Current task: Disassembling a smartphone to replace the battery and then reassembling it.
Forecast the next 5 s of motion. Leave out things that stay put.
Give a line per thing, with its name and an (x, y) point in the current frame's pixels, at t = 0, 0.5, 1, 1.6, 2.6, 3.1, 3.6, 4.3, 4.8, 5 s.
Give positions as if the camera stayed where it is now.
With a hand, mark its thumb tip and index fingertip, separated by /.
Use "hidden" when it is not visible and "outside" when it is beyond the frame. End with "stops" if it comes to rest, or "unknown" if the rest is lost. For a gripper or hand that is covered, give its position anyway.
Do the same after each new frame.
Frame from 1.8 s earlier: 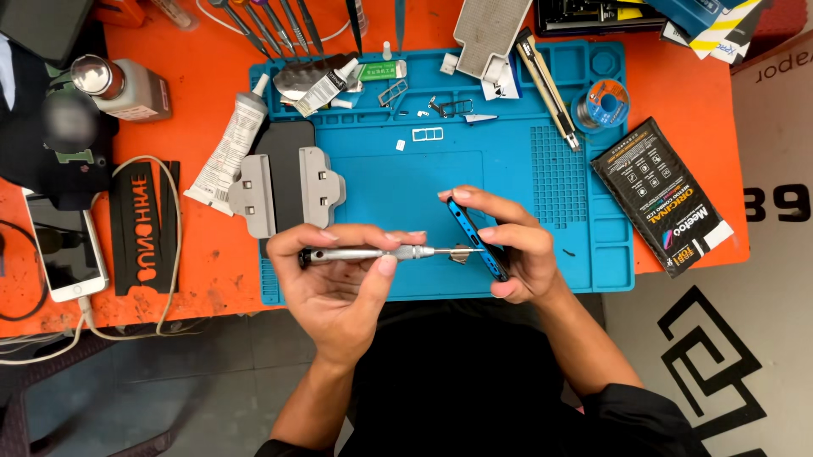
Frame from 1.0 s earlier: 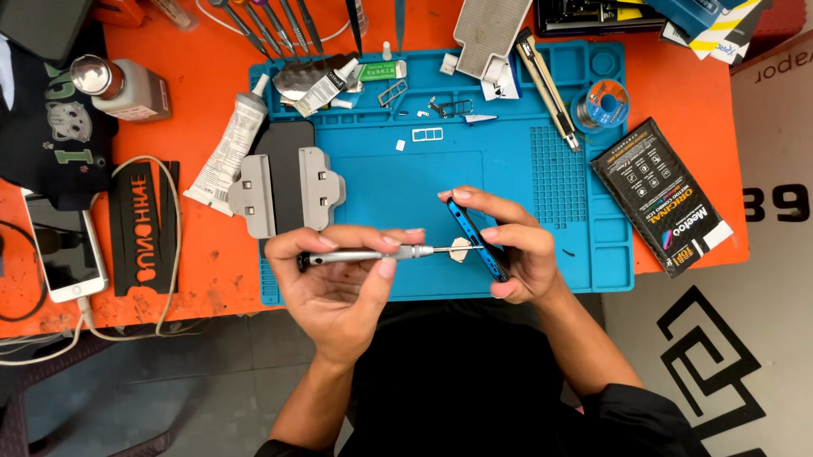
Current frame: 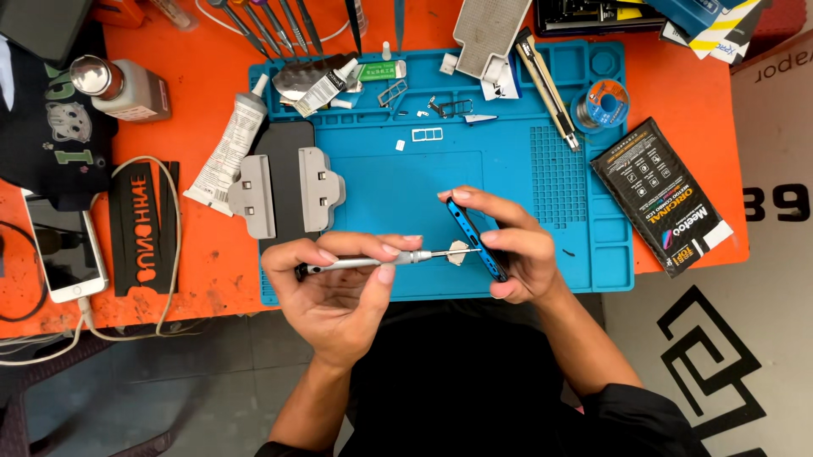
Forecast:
silver precision screwdriver: (381, 259) (365, 255) (379, 262) (383, 261) (390, 272) (392, 273) (395, 274) (417, 283) (473, 269) (434, 277)
left hand: (388, 267)/(325, 261) (368, 261)/(304, 256) (390, 268)/(319, 256) (397, 267)/(329, 254) (405, 279)/(342, 280) (409, 279)/(347, 280) (410, 280)/(347, 281) (431, 297)/(388, 297) (442, 335)/(460, 308) (451, 306)/(425, 283)
right hand: (503, 302)/(483, 242) (514, 299)/(483, 251) (509, 297)/(485, 243) (511, 297)/(485, 243) (515, 282)/(493, 247) (516, 284)/(493, 246) (518, 283)/(492, 245) (514, 285)/(493, 239) (506, 290)/(481, 236) (500, 293)/(482, 232)

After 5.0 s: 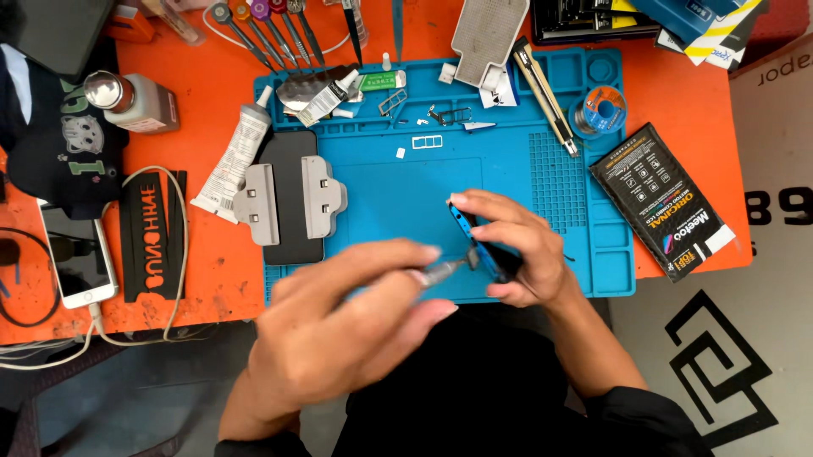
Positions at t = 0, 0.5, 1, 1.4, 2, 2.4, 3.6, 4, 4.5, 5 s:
silver precision screwdriver: (427, 277) (376, 208) (365, 198) (361, 198) (359, 202) (364, 202) hidden (372, 237) stops
blue smartphone with black screen: (485, 244) (484, 208) (496, 211) (493, 214) (493, 214) (493, 214) (441, 194) (498, 198) (494, 205) (489, 205)
left hand: (443, 305)/(418, 283) (389, 203)/(365, 198) (367, 186)/(346, 191) (384, 192)/(357, 182) (376, 191)/(354, 186) (374, 196)/(352, 193) (421, 216)/(424, 178) (407, 172)/(415, 160) (394, 162)/(396, 155) (463, 178)/(464, 170)
right hand: (496, 294)/(478, 234) (443, 243)/(462, 186) (427, 227)/(441, 182) (427, 229)/(440, 186) (425, 234)/(437, 190) (430, 232)/(439, 190) (441, 309)/(454, 196) (514, 179)/(518, 151) (500, 181)/(535, 127) (488, 180)/(511, 135)

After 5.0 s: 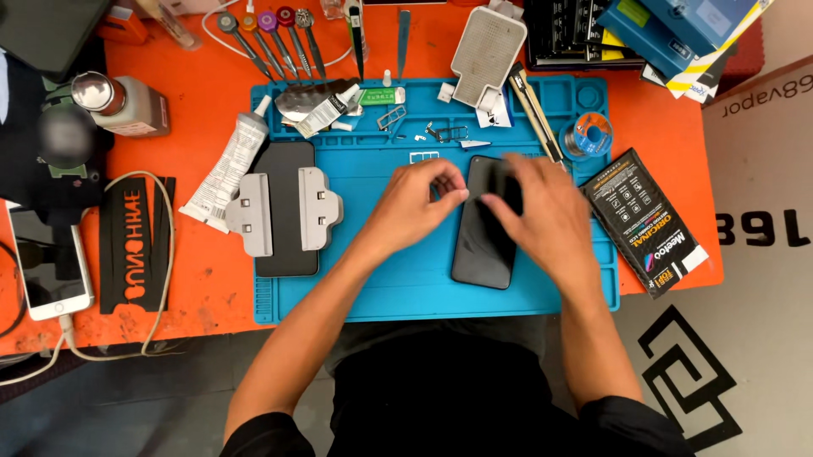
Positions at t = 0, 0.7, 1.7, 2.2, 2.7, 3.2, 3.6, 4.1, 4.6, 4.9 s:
white SIM tray: (424, 156) (428, 164) (451, 183) (454, 190) (453, 188) (454, 189) (452, 193) (444, 181) (459, 180) (465, 180)
small white SIM card: hidden hidden hidden (463, 187) (460, 185) (463, 186) (462, 190) (466, 184) (470, 178) (475, 174)
left hand: (461, 196)/(462, 188) (415, 174)/(412, 164) (441, 192)/(446, 177) (447, 191)/(455, 181) (444, 191)/(449, 181) (447, 193)/(452, 181) (443, 195)/(449, 183) (435, 186)/(438, 173) (450, 184)/(449, 175) (459, 187)/(456, 176)
right hand: (485, 198)/(508, 156) (475, 174)/(477, 165) (465, 186)/(472, 174) (460, 191)/(467, 177) (464, 191)/(468, 171) (463, 192)/(466, 170) (463, 193)/(459, 183) (478, 182)/(483, 175) (470, 184)/(478, 176) (473, 178)/(488, 167)

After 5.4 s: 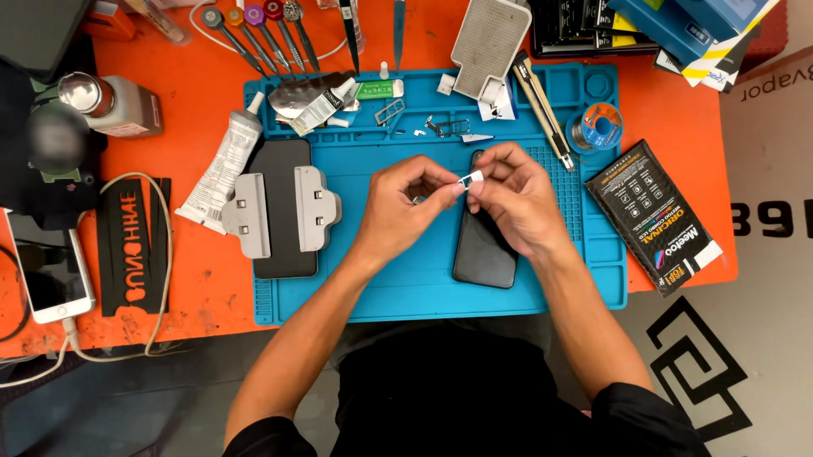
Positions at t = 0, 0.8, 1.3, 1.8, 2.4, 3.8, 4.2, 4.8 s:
blue smartphone with black screen: (488, 223) (490, 228) (524, 244) (507, 254) (495, 251) (506, 262) (493, 243) (500, 248)
white SIM tray: (467, 180) (430, 160) (440, 188) (459, 199) (456, 205) (475, 221) (456, 197) (452, 201)
small white SIM card: (476, 176) (439, 156) (449, 184) (468, 197) (463, 203) hidden hidden (461, 201)
left hand: (461, 186)/(456, 178) (421, 162)/(416, 158) (430, 187)/(425, 180) (447, 203)/(446, 195) (445, 205)/(444, 198) (482, 246)/(491, 178) (454, 205)/(464, 183) (441, 209)/(457, 189)
right hand: (470, 186)/(479, 161) (476, 203)/(511, 159) (522, 166)/(507, 164) (500, 180)/(489, 174) (493, 182)/(488, 175) (508, 192)/(496, 184) (492, 180)/(493, 170) (493, 180)/(492, 172)

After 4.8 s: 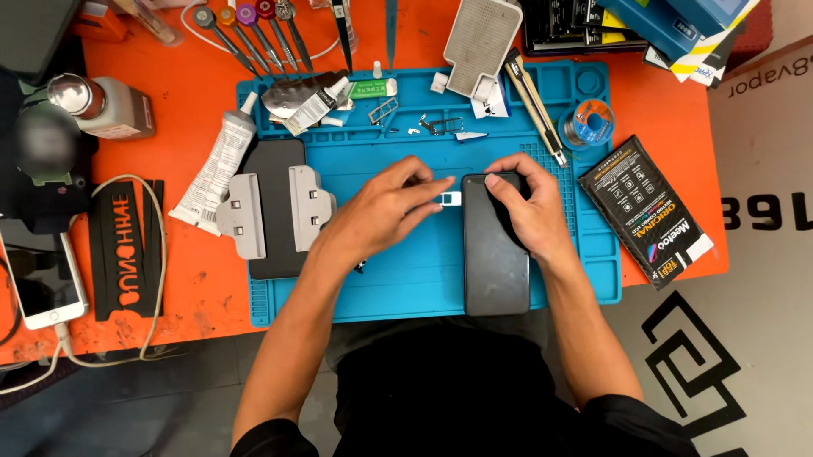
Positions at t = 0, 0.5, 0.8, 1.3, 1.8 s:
white SIM tray: (447, 198) (382, 145) (384, 138) (388, 139) hidden
small white SIM card: (456, 198) (390, 142) (390, 138) (392, 139) hidden
left hand: (437, 206)/(452, 186) (374, 156)/(376, 139) (372, 150)/(374, 138) (376, 132)/(371, 125) (381, 109)/(384, 109)

